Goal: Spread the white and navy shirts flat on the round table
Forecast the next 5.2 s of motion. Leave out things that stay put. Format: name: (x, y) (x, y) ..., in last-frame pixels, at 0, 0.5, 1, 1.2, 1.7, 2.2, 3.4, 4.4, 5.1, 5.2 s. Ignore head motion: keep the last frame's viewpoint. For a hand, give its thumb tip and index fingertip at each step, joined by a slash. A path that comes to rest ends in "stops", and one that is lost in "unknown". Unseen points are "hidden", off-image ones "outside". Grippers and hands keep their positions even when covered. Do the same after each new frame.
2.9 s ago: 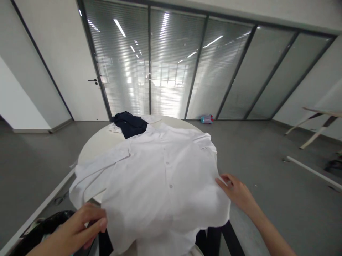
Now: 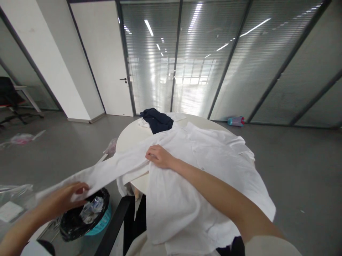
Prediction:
white button-up shirt: (195, 178) (192, 176) (199, 169) (200, 168) (197, 176) stops
navy short-sleeved shirt: (158, 120) (158, 120) (158, 120) (158, 120) (160, 120) (161, 117) (188, 142) (197, 141) (200, 141) (201, 142)
left hand: (87, 193)/(86, 188) (152, 142)/(148, 144) (153, 137)/(149, 137) (154, 137)/(152, 138) (153, 122)/(152, 120) (158, 99)/(158, 100) unknown
right hand: (145, 156)/(147, 158) (177, 145)/(177, 140) (157, 190)/(150, 164) (162, 198)/(151, 173) (184, 149)/(183, 142) (185, 149)/(183, 143) (196, 125)/(194, 126) (243, 126)/(241, 128) (270, 135)/(276, 135) (248, 134)/(256, 126)

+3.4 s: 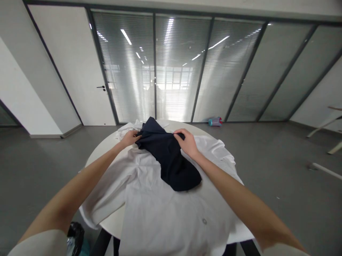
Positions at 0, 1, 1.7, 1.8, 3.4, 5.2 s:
navy short-sleeved shirt: (168, 155) (179, 152) (180, 153) (181, 156) (179, 121) (189, 156)
right hand: (175, 135)/(173, 136) (220, 133)/(218, 134) (244, 140)/(249, 139) (225, 142)/(231, 132) (259, 91)/(266, 93) (213, 146)/(210, 144)

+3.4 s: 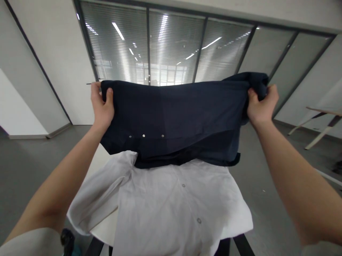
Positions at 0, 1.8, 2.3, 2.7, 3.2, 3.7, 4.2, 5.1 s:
navy short-sleeved shirt: (174, 121) (184, 155) (180, 154) (176, 153) (169, 158) (166, 159) (163, 158) (166, 159)
left hand: (115, 88)/(110, 92) (150, 156)/(154, 149) (150, 148)/(153, 142) unknown
right hand: (250, 92)/(256, 94) (206, 145)/(203, 143) (180, 138)/(182, 137) (171, 135)/(172, 134) (171, 134)/(173, 134) (169, 136)/(172, 135) (169, 135)/(173, 130) (189, 148)/(187, 145)

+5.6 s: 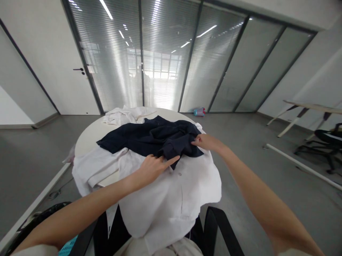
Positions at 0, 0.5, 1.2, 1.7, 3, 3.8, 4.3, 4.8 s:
navy short-sleeved shirt: (158, 139) (170, 160) (165, 180) (164, 182) (165, 156) (163, 133) (162, 140) (174, 134)
left hand: (164, 166)/(174, 160) (159, 198)/(177, 196) (142, 232)/(141, 194) (132, 222)/(130, 188) (158, 137)/(155, 133) (153, 121)/(149, 120) (149, 118)/(148, 116) (129, 115)/(122, 109)
right hand: (191, 142)/(196, 144) (223, 153)/(224, 157) (213, 173)/(214, 161) (230, 167)/(230, 167) (202, 118)/(201, 115) unknown

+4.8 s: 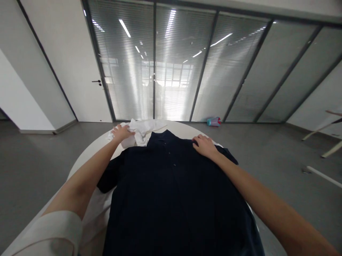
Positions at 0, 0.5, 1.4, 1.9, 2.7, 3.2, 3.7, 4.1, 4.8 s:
white long-sleeved shirt: (136, 132) (128, 118) (131, 138) (132, 201) (125, 184) (137, 194) (136, 195) (133, 194) (139, 166)
left hand: (135, 132)/(129, 125) (138, 98)/(136, 93) (90, 123)/(93, 117) (104, 151)/(111, 139) (79, 115)/(73, 112) (87, 154)/(85, 144) unknown
right hand: (194, 143)/(193, 141) (171, 143)/(171, 131) (191, 132)/(187, 131) (211, 168)/(198, 159) (157, 129)/(158, 128) (191, 152)/(187, 151) (188, 160)/(190, 162) (187, 197)/(182, 165) (170, 169)/(169, 155)

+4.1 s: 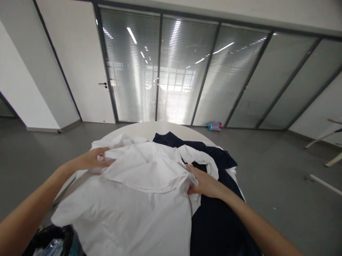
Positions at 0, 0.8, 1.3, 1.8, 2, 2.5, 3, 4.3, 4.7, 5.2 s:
white long-sleeved shirt: (139, 188) (144, 164) (139, 153) (154, 85) (164, 101) (165, 162) (164, 166) (167, 153) (169, 151) (162, 163)
left hand: (110, 162)/(111, 152) (127, 162)/(130, 148) (119, 137)/(117, 133) (98, 65)/(100, 66) (107, 89)/(109, 88) (120, 134)/(121, 135) (154, 131)/(153, 130) (125, 162)/(117, 166) (138, 160)/(133, 140) (96, 124)/(112, 135)
right hand: (189, 193)/(184, 164) (173, 168)/(172, 154) (172, 151)/(174, 143) (205, 83)/(204, 74) (223, 92)/(225, 73) (217, 151)/(215, 153) (175, 141)/(177, 140) (219, 194)/(228, 194) (215, 166)/(216, 167) (224, 142)/(225, 133)

